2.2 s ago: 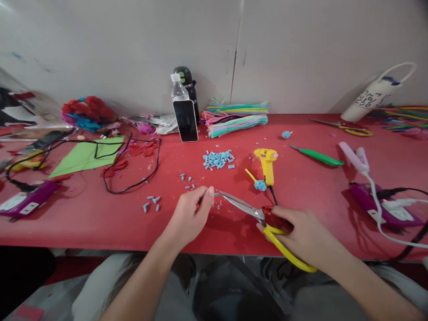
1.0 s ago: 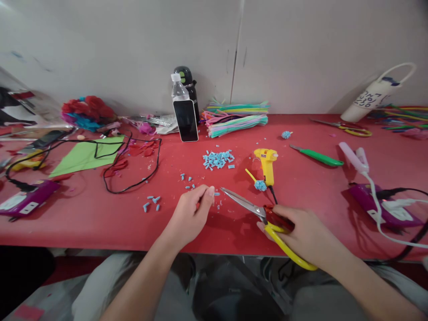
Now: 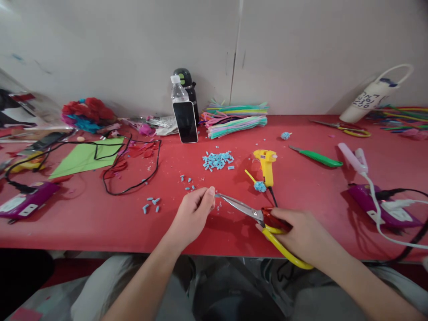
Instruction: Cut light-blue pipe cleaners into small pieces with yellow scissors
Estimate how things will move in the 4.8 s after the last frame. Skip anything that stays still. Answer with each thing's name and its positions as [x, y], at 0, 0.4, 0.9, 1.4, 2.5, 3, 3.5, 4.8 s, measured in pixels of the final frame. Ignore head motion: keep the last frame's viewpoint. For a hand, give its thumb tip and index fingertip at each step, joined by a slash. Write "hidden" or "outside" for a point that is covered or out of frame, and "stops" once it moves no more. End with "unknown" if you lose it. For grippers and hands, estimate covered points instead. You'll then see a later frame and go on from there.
short light-blue pipe cleaner piece: [217, 195] [216, 194] [217, 195] [217, 196] hidden [159, 200] stops

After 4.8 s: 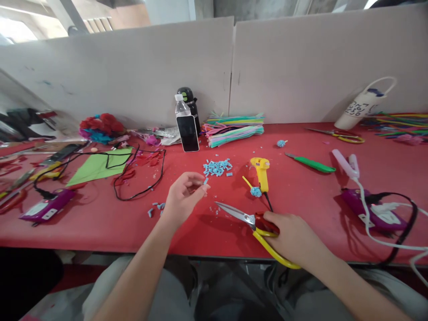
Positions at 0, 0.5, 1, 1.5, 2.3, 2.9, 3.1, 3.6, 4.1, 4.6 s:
short light-blue pipe cleaner piece: [206, 181] [208, 185] [209, 187] [210, 191] [215, 198] stops
left hand: [207, 187]/[203, 180] [208, 189]/[208, 188] [209, 191]/[210, 187] [207, 193]/[207, 196] [210, 200]/[211, 202] stops

